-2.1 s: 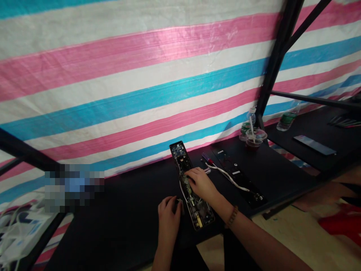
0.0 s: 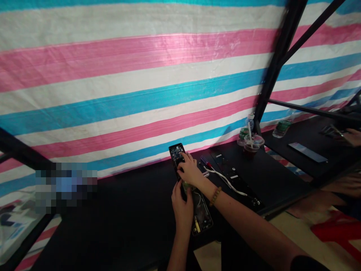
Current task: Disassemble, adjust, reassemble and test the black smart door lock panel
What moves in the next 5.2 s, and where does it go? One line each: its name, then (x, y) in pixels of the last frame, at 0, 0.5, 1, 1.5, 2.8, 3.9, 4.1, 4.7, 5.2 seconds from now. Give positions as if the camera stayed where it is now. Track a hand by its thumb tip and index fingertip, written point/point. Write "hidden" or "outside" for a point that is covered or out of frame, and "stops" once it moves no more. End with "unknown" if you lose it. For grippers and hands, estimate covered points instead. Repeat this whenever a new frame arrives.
left hand: (186, 188)/(182, 180) (187, 192)/(176, 186) (188, 194)/(179, 188) (189, 194)/(179, 188) (191, 195)/(180, 188) (192, 197)/(180, 187) (190, 197)/(180, 187) stops
right hand: (180, 171)/(178, 171) (180, 173)/(178, 174) (180, 172)/(178, 173) (179, 173)/(179, 174) (179, 174)/(178, 176) (179, 173)/(178, 175) (179, 173)/(177, 174) (178, 170)/(170, 162) (174, 159)/(171, 160)

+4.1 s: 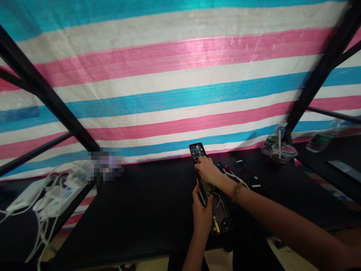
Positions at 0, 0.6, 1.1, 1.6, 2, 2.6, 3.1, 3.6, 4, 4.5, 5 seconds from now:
right hand: (198, 170)/(197, 171) (198, 167)/(191, 158) (194, 156)/(192, 156) (193, 157)/(191, 157) stops

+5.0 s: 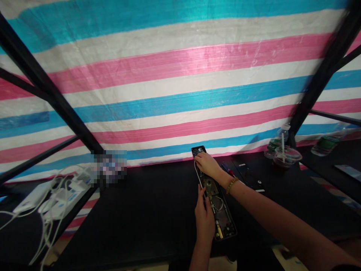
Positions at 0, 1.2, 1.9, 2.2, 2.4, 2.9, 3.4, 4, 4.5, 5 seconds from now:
white connector cable: hidden (239, 181) (232, 176) (223, 169) (220, 163) (207, 153) (205, 157) (205, 157) (213, 165) (224, 187)
left hand: (206, 198)/(206, 188) (206, 198)/(203, 187) (208, 195)/(204, 181) (204, 190)/(203, 180) (203, 188)/(202, 179) (203, 191)/(200, 184) (203, 194)/(201, 186) (205, 196)/(199, 188) stops
right hand: (196, 162)/(196, 163) (197, 161)/(195, 162) (235, 173)/(231, 173) (223, 168)/(222, 169) (221, 164)/(219, 166) (208, 157)/(207, 159) (208, 159)/(206, 160) (208, 159)/(206, 160) (214, 166)/(213, 164) (239, 193)/(231, 190)

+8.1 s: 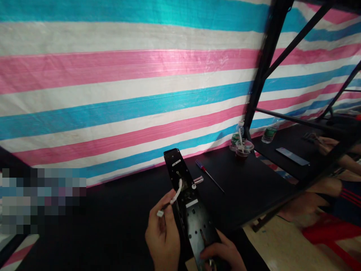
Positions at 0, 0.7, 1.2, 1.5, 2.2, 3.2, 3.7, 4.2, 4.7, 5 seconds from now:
black smart lock panel body: (182, 202) (181, 197) (181, 194) (182, 192) stops
black lock back plate: (190, 200) (181, 192) stops
white connector cable: (176, 196) (188, 199) stops
screwdriver with red and purple handle: (205, 171) (205, 171) (205, 171) (205, 171) (205, 171) (207, 173) (248, 201) (242, 201) (239, 206) (233, 197)
left hand: (169, 206)/(168, 200) (185, 214)/(174, 201) (184, 210)/(174, 198) (182, 208)/(173, 196) (187, 214)/(181, 199) (167, 213)/(167, 206) (162, 188)/(163, 188) (182, 205)/(181, 204) (184, 221)/(182, 219) (183, 223)/(180, 221)
right hand: (205, 266)/(200, 261) (196, 235)/(184, 220) (196, 221)/(188, 202) (194, 222)/(187, 201) (196, 225)/(192, 222) (213, 181)/(214, 183) (231, 201)/(229, 202) (230, 200)/(223, 203) (225, 208)/(218, 213) (220, 201)/(215, 208)

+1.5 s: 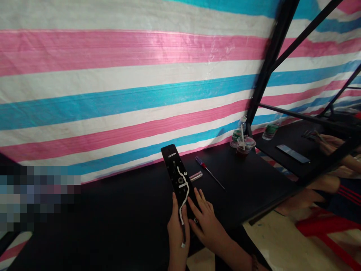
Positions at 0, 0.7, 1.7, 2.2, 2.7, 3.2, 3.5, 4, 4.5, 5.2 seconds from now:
screwdriver with red and purple handle: (206, 167) (206, 167) (208, 170) (254, 202) (252, 204) (248, 209) (242, 199) (224, 195) (205, 143) (195, 147)
left hand: (182, 206)/(173, 193) (188, 212)/(181, 196) (167, 211)/(167, 204) (161, 185)/(163, 185) (183, 204)/(182, 203) (186, 221)/(184, 219) (185, 223)/(181, 221) (172, 201)/(172, 199) (180, 193)/(170, 183) (179, 194)/(171, 185)
right hand: (194, 220)/(188, 199) (197, 223)/(193, 220) (214, 178)/(214, 180) (235, 200)/(232, 200) (236, 200)/(227, 203) (231, 209)/(223, 214) (226, 202)/(219, 209) (210, 194)/(205, 199) (195, 143)/(192, 149) (187, 147)/(186, 153)

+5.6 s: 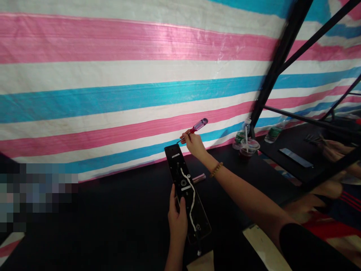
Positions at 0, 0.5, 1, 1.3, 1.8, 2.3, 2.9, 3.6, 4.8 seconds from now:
screwdriver with red and purple handle: (190, 133) (189, 135) (190, 135) (191, 135) (190, 136) (184, 134) (179, 132) (180, 131) (185, 132)
right hand: (183, 133)/(181, 139) (183, 135)/(181, 141) (183, 136)/(181, 141) (184, 135)/(181, 141) (183, 137)/(181, 142) (177, 138)/(179, 141) (174, 137)/(173, 134) (177, 135)/(177, 137) (178, 137)/(180, 140)

